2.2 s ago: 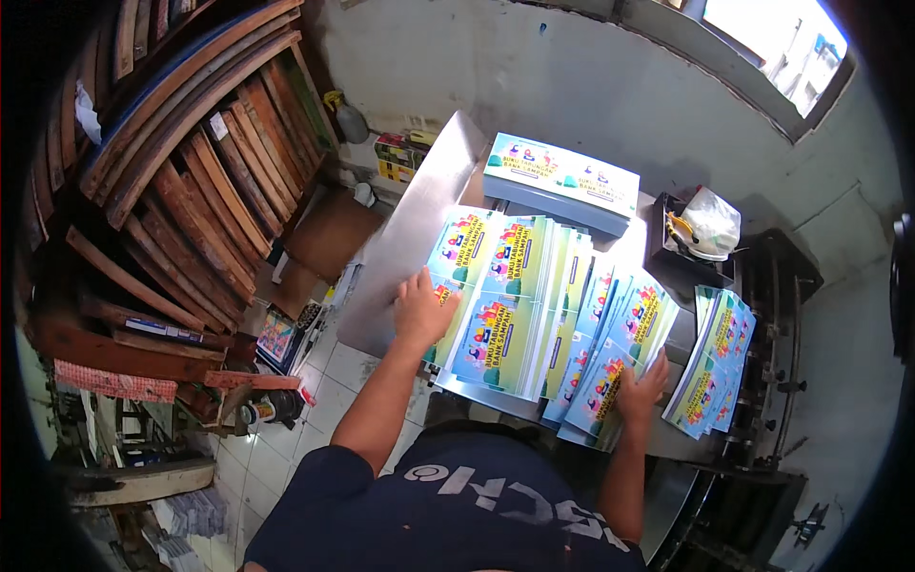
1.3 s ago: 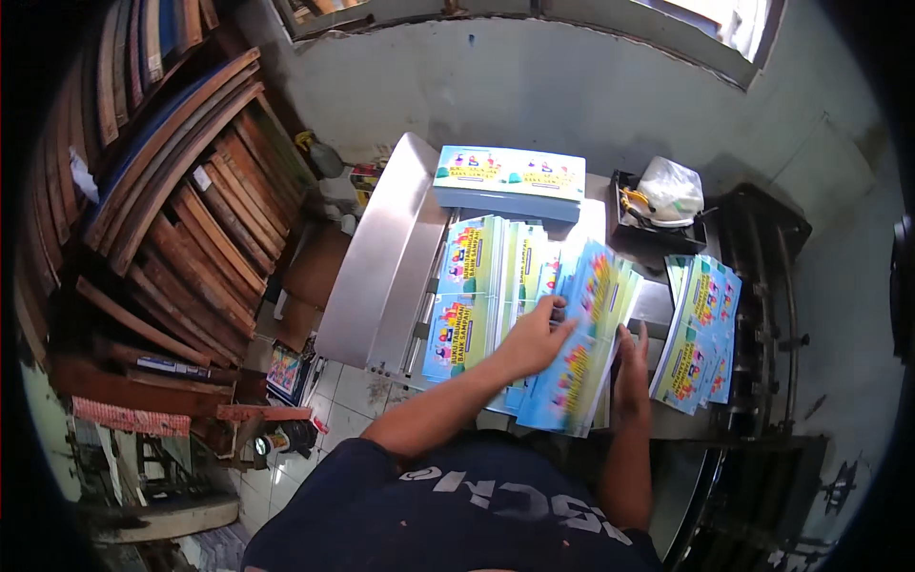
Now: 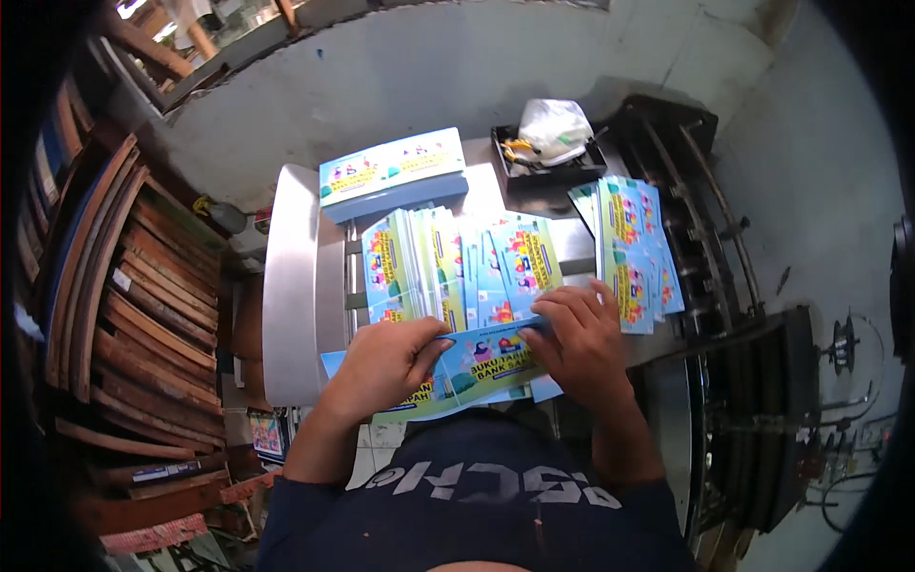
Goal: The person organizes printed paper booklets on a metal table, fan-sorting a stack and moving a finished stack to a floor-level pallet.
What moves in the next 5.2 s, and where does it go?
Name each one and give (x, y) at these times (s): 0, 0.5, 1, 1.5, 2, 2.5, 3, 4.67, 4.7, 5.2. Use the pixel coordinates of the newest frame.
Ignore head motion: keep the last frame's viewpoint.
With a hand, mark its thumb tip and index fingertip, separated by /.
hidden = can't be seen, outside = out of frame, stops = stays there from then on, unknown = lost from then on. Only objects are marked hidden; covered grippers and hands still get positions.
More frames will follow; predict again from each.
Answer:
loose bundle of blue booklets: (515, 272) (515, 272) (515, 272) (515, 272) (515, 272) (515, 272) (527, 298) (491, 323) (489, 322) (487, 312)
single blue booklet: (443, 375) (463, 398) (505, 380) (612, 250) (644, 264) (628, 263) stops
left hand: (444, 342)/(439, 336) (473, 379)/(473, 369) (541, 382)/(548, 374) (600, 224)/(590, 229) (642, 233)/(655, 207) (414, 327)/(391, 301) (404, 298)/(398, 292) (385, 311)/(395, 305) (350, 299)/(363, 286) (458, 333)/(457, 323)
right hand: (532, 334)/(551, 297) (547, 380)/(548, 378) (645, 400)/(641, 397) (647, 451)/(651, 443) (643, 428)/(661, 411) (584, 392)/(569, 359) (510, 340)/(538, 292) (511, 332)/(499, 302) (514, 331)/(503, 300) (521, 333)/(516, 304)

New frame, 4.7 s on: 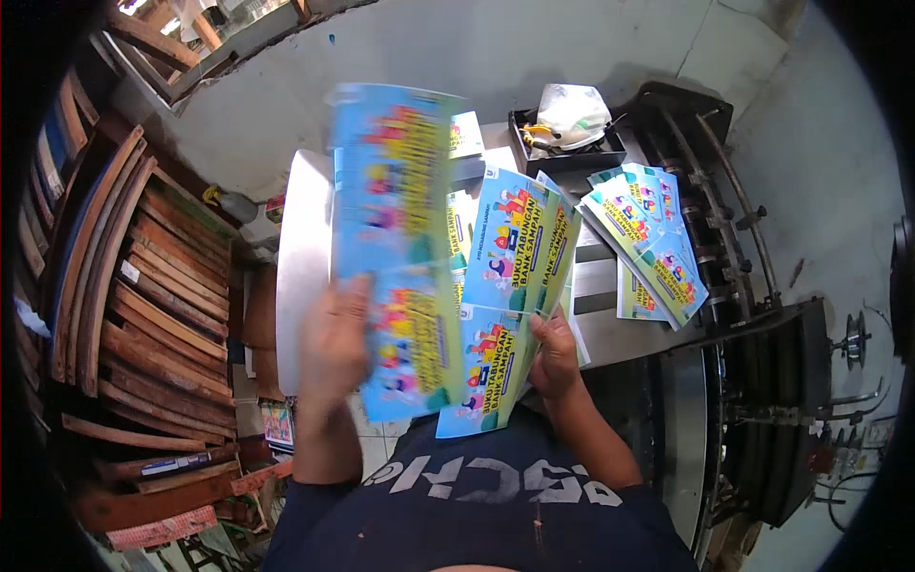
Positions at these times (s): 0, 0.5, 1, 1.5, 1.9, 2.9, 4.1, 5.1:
loose bundle of blue booklets: (508, 307) (504, 298) (484, 301) (484, 293) (486, 293) (481, 299) (596, 272) (523, 290)
left hand: (369, 284)/(381, 271) (481, 318)/(478, 308) (439, 300)/(452, 304) (406, 291)/(432, 291) (434, 300)/(454, 304) (431, 292)/(453, 290) (378, 287)/(401, 286) (295, 247)/(315, 252)
right hand: (535, 316)/(523, 285) (542, 318)/(536, 289) (533, 320)/(528, 292) (539, 324)/(539, 303) (509, 335)/(505, 319) (520, 318)/(525, 287) (594, 330)/(588, 306) (538, 319)/(535, 282)

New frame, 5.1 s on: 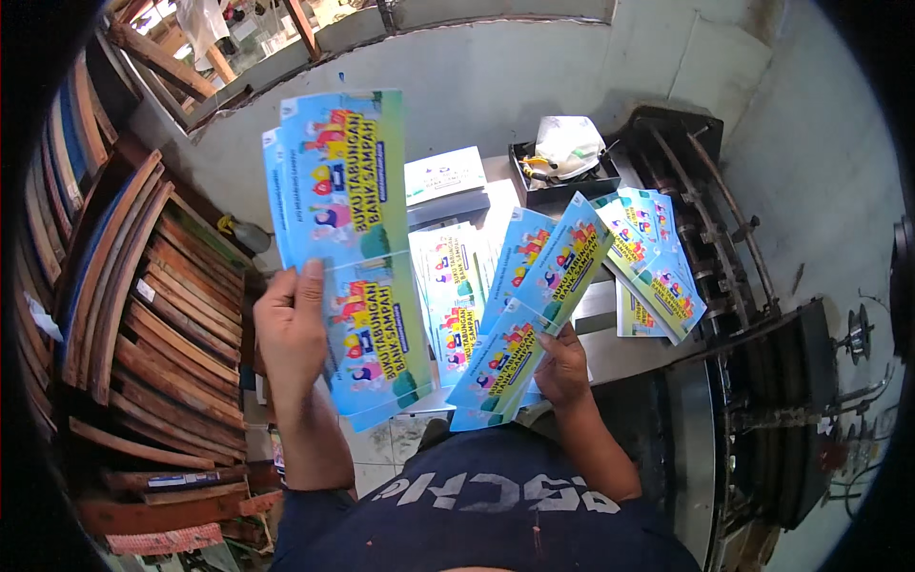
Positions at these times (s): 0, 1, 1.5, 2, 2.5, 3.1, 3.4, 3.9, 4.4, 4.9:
loose bundle of blue booklets: (526, 312) (553, 309) (551, 311) (533, 315) (526, 317) (506, 310) (459, 343) (458, 365) (466, 370) (465, 391)
fanned pile of blue booklets: (450, 300) (463, 303) (385, 285) (497, 319) hidden hidden hidden hidden hidden hidden
left hand: (319, 268)/(336, 274) (447, 292)/(436, 296) (380, 280)/(381, 271) (499, 306)/(483, 303) (527, 311)/(507, 304) (448, 361)/(463, 294) (448, 362)/(461, 311) (468, 394)/(468, 334) (328, 369)/(374, 343) (390, 439)/(369, 369)
right hand: (541, 339)/(538, 304) (560, 303)/(557, 298) (556, 303)/(555, 293) (551, 307)/(586, 280) (551, 317)/(567, 297) (567, 339)/(606, 280) (536, 368)/(524, 304) (539, 377)/(526, 324) (601, 343)/(565, 310) (553, 422)/(565, 344)

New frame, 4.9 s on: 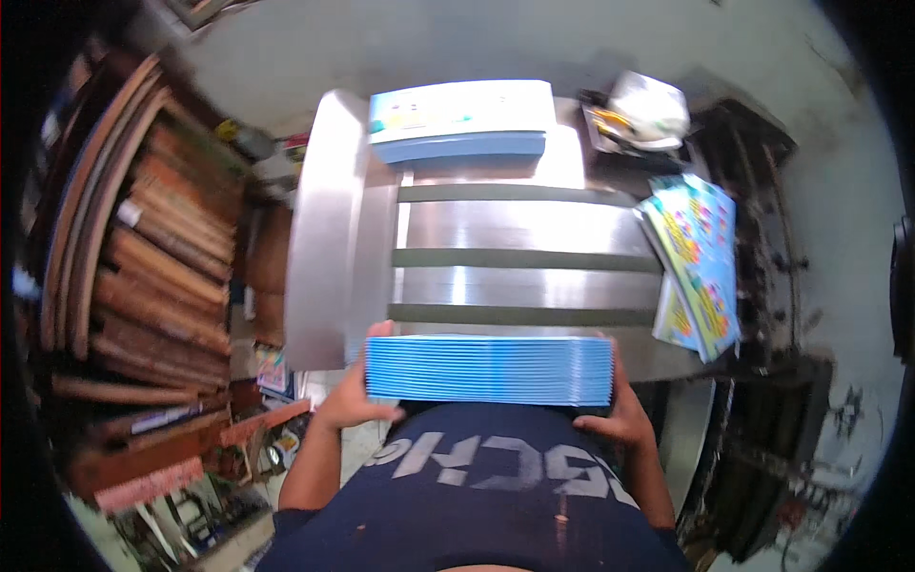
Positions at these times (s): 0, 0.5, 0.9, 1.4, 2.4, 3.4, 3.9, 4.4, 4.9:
loose bundle of blue booklets: (489, 370) (480, 340) (484, 313) (484, 307) (484, 304) (484, 299) (486, 301) stops
left hand: (396, 412)/(378, 322) (418, 368)/(384, 319) (421, 354)/(394, 329) (419, 350)/(393, 328) stops
right hand: (578, 424)/(606, 338) (557, 362)/(592, 296) (573, 367)/(598, 336) (574, 364)/(583, 348) (559, 363)/(565, 351) (559, 363)/(559, 356) (631, 367)/(637, 355) (592, 372)/(600, 348) (617, 362)/(618, 347)

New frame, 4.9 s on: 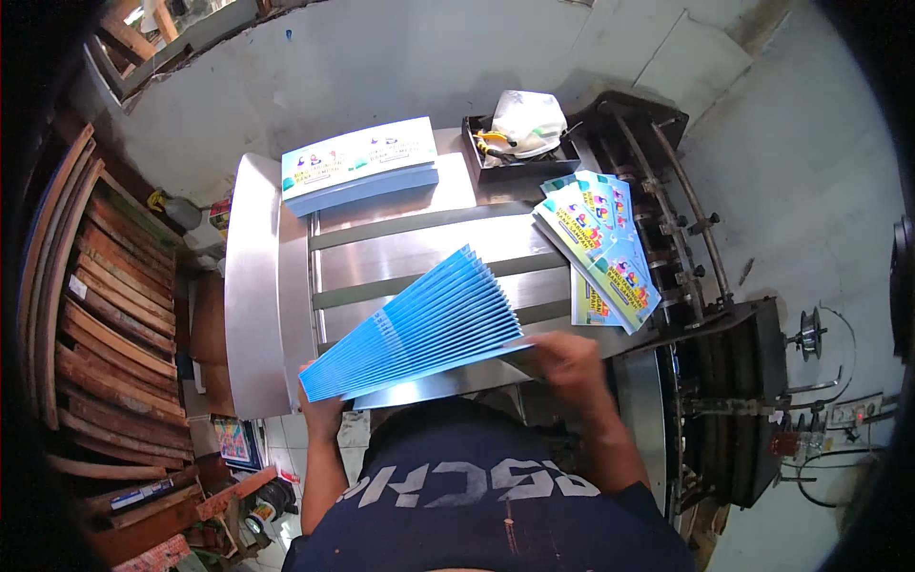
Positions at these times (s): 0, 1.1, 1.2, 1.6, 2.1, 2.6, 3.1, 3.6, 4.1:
loose bundle of blue booklets: (412, 329) (395, 346) (394, 346) (399, 342) (409, 360) (410, 376) (406, 379) (420, 379) (416, 376)
single blue booklet: (443, 368) (575, 264) stops
left hand: (354, 379)/(329, 366) (357, 374)/(330, 359) (354, 374)/(328, 357) (349, 373)/(324, 354) (353, 385)/(314, 346) (344, 384)/(318, 355) (323, 439)/(276, 351) (440, 398)/(450, 345) (447, 387)/(444, 355)
right hand: (539, 354)/(537, 340) (471, 335)/(465, 311) (470, 334)/(464, 311) (484, 339)/(478, 304) (487, 365)/(504, 302) (484, 371)/(495, 341) (479, 371)/(481, 349) (491, 385)/(489, 347) (485, 384)/(481, 344)

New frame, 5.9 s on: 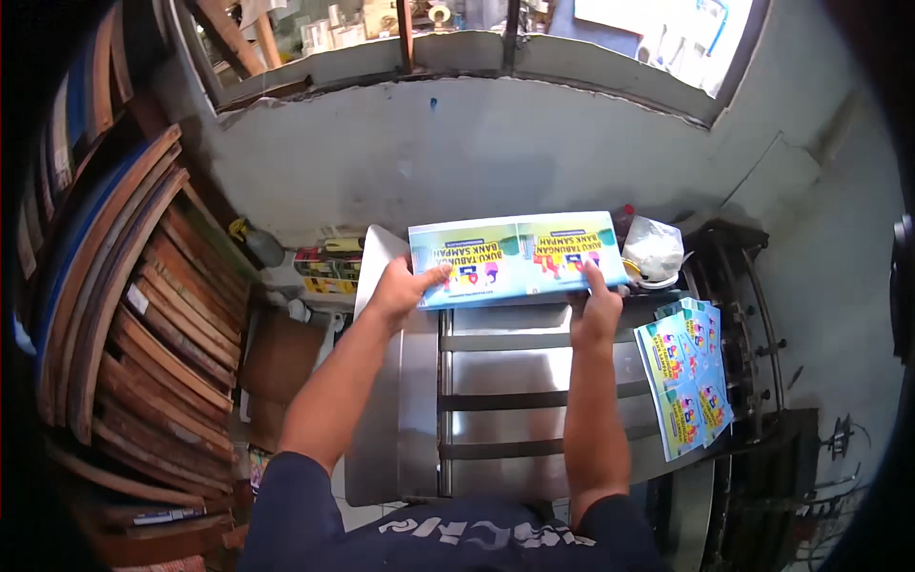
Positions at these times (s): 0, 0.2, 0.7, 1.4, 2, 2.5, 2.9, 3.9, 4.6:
neat stack of blue booklets: (512, 300) (512, 300) (507, 292) (532, 357) (549, 424) (542, 454) (533, 467) (518, 457) (519, 557)
loose bundle of blue booklets: (516, 260) (513, 259) (506, 271) (529, 343) (541, 445) (540, 486) (530, 502) (511, 492) outside
left hand: (453, 273)/(447, 266) (458, 266)/(451, 261) (450, 280)/(447, 276) (453, 301)/(457, 296) (469, 454)/(452, 388) (472, 503)/(448, 465) (463, 510)/(446, 476) (420, 487)/(407, 466) (445, 565)/(456, 530)
right hand: (589, 266)/(593, 257) (574, 271)/(601, 269) (563, 247)/(558, 262) (607, 346)/(599, 337) (608, 459)/(624, 407) (607, 483)/(634, 420) (598, 498)/(620, 440) (594, 482)/(615, 429) outside

